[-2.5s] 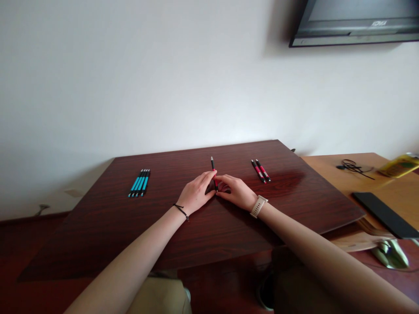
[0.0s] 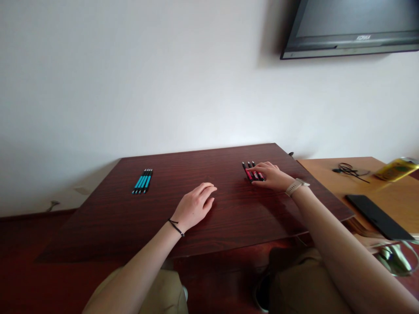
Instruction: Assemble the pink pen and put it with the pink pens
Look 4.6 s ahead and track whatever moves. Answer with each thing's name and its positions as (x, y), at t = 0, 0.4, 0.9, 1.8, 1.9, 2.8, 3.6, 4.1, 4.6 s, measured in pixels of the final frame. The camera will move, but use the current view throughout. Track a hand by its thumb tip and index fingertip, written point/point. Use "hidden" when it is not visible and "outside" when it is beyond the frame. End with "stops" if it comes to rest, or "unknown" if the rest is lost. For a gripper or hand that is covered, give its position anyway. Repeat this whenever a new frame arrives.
right hand: (253, 182)/(247, 171) (260, 184)/(253, 175) (258, 182)/(252, 176) (262, 180)/(256, 173) (263, 181)/(256, 173) (263, 181)/(254, 171) (250, 184)/(244, 176) stops

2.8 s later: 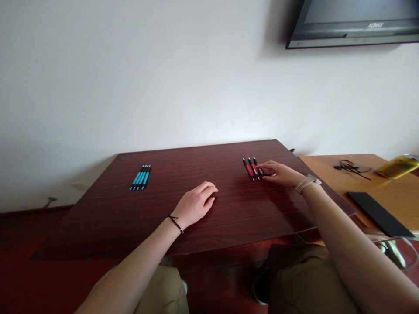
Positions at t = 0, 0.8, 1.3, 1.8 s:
right hand: (264, 178)/(255, 167) (251, 180)/(245, 173) stops

